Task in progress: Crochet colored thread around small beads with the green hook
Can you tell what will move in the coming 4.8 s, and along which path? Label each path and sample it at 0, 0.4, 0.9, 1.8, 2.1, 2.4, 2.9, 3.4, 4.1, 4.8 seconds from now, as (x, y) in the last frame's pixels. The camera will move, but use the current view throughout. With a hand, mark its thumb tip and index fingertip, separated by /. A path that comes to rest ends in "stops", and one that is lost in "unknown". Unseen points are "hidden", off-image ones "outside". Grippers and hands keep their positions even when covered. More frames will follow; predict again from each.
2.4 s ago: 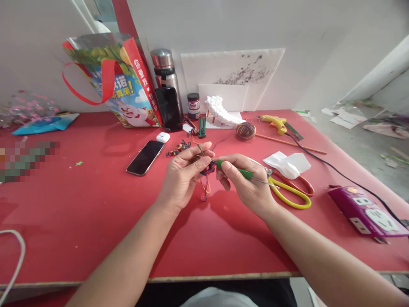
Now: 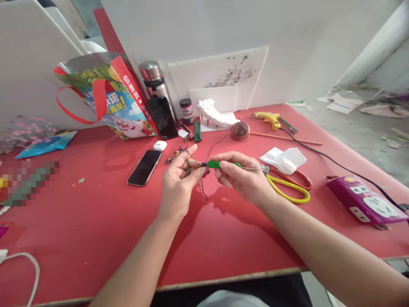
green-handled crochet hook: (224, 165) (223, 165) (225, 168) (221, 166) (220, 168) (218, 168) (221, 167) (218, 168) (224, 170) (225, 176)
right hand: (220, 162)/(214, 160) (220, 160)/(211, 158) (215, 172)/(213, 166) (207, 160)/(203, 167) (205, 164)/(201, 166) (204, 166)/(201, 165) (210, 164)/(208, 161) (210, 165)/(206, 165) (214, 164)/(209, 165) (216, 169)/(209, 169)

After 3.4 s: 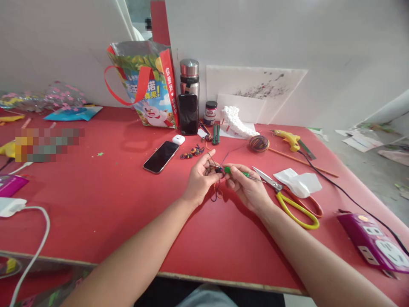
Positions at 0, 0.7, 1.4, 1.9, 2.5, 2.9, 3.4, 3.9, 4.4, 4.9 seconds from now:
green-handled crochet hook: (237, 172) (245, 175) (248, 181) (256, 181) (262, 180) (264, 181) (262, 180) (253, 174) (255, 175) (249, 177)
small multicolored crochet piece: (219, 171) (224, 172) (226, 173) (224, 171) (223, 171) (222, 173) (221, 179) (230, 171) (232, 172) (228, 173)
left hand: (225, 173)/(217, 149) (228, 170)/(221, 150) (230, 172)/(224, 151) (230, 170)/(224, 147) (230, 174)/(225, 148) (230, 176)/(229, 151) (227, 179)/(234, 159) (236, 172)/(231, 155) stops
right hand: (231, 167)/(224, 167) (237, 168)/(229, 167) (240, 173)/(231, 171) (244, 174)/(237, 171) (247, 173)/(240, 172) (248, 173)/(243, 173) (250, 173)/(245, 177) (247, 165)/(239, 167) (248, 164)/(239, 166) (242, 170)/(230, 170)

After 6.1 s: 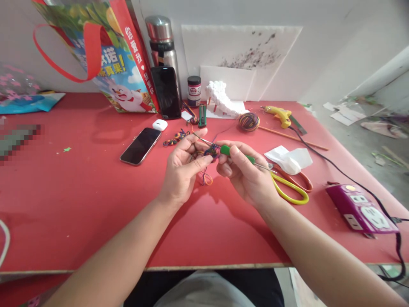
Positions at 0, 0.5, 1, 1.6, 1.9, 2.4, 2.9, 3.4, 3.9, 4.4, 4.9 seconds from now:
green-handled crochet hook: (237, 155) (236, 156) (235, 157) (232, 165) (232, 164) (234, 165) (235, 163) (238, 160) (250, 159) (253, 157) (253, 157)
small multicolored crochet piece: (213, 153) (213, 152) (211, 152) (210, 156) (208, 156) (210, 155) (211, 155) (214, 163) (216, 169) (214, 167) (213, 164)
left hand: (216, 157)/(207, 132) (218, 158)/(207, 135) (213, 149)/(206, 135) (217, 155)/(206, 130) (214, 154)/(203, 128) (217, 154)/(205, 128) (218, 154)/(210, 133) (224, 166)/(220, 136) (222, 172)/(228, 140) (218, 169)/(223, 138) (218, 167)/(220, 138)
right hand: (231, 146)/(221, 145) (230, 149)/(221, 146) (228, 151)/(220, 146) (224, 158)/(214, 151) (225, 156)/(214, 154) (224, 158)/(216, 153) (229, 156)/(219, 150) (234, 136)/(223, 159) (248, 130)/(237, 164) (248, 130)/(237, 158) (249, 129)/(236, 158)

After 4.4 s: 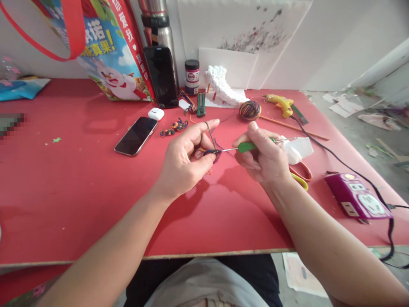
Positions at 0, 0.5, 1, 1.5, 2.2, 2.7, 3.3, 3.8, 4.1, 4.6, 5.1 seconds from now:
green-handled crochet hook: (256, 144) (255, 144) (254, 144) (252, 148) (232, 163) (226, 170) (247, 158) (258, 146) (256, 144) stops
small multicolored crochet piece: (213, 155) (212, 153) (211, 152) (208, 150) (207, 147) (204, 145) (205, 147) (208, 153) (210, 152) (217, 152) (218, 145)
left hand: (218, 157)/(223, 125) (218, 155)/(220, 125) (218, 154)/(220, 124) (215, 152)/(212, 126) (211, 146)/(206, 131) (211, 145)/(211, 119) (210, 151)/(220, 121) (212, 156)/(232, 129) (216, 153)/(229, 124) (223, 149)/(225, 124) (224, 144)/(222, 116)
right hand: (251, 114)/(237, 146) (253, 113)/(237, 146) (252, 112)/(236, 145) (248, 119)/(234, 149) (213, 162)/(208, 152) (211, 160)/(206, 152) (230, 146)/(228, 161) (234, 132)/(239, 148) (240, 128)/(239, 146) (241, 129)/(237, 147) (247, 126)/(234, 139)

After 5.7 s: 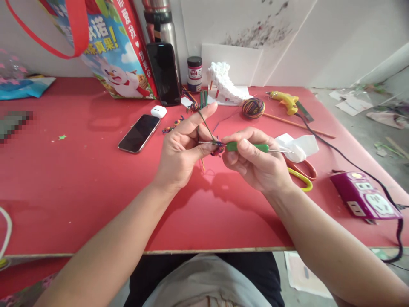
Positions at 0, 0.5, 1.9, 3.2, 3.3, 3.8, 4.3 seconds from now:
green-handled crochet hook: (247, 148) (249, 138) (242, 140) (238, 144) (236, 146) (240, 148) (246, 144)
small multicolored crochet piece: (217, 148) (221, 138) (216, 142) (214, 142) (214, 142) (212, 141) (209, 137)
left hand: (230, 143)/(222, 114) (224, 140)/(217, 115) (221, 138)/(208, 109) (218, 137)/(201, 109) (217, 138)/(200, 109) (219, 135)/(209, 108) (220, 135)/(205, 99)
right hand: (237, 139)/(229, 143) (239, 126)/(230, 130) (235, 127)/(224, 132) (233, 135)/(219, 134) (230, 138)/(218, 135) (231, 146)/(218, 132) (240, 140)/(225, 130)

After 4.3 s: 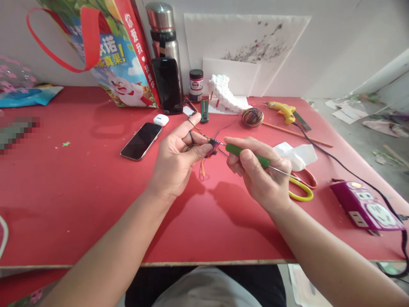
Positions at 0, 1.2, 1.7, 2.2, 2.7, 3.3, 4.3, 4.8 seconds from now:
green-handled crochet hook: (248, 155) (272, 150) (256, 150) (248, 148) (246, 152) (253, 148) (248, 156) (248, 163)
small multicolored crochet piece: (212, 147) (216, 156) (216, 152) (217, 149) (217, 151) (222, 151) (215, 149) (213, 151)
left hand: (222, 145)/(207, 110) (229, 157)/(224, 122) (224, 148)/(215, 117) (227, 146)/(212, 116) (225, 147)/(212, 114) (224, 147)/(212, 114) (224, 143)/(206, 109) (225, 145)/(210, 112)
right hand: (242, 151)/(227, 141) (264, 143)/(253, 144) (252, 138)/(239, 142) (245, 136)/(232, 138) (241, 145)/(227, 142) (246, 138)/(236, 153) (237, 155)/(227, 150) (230, 164)/(222, 153)

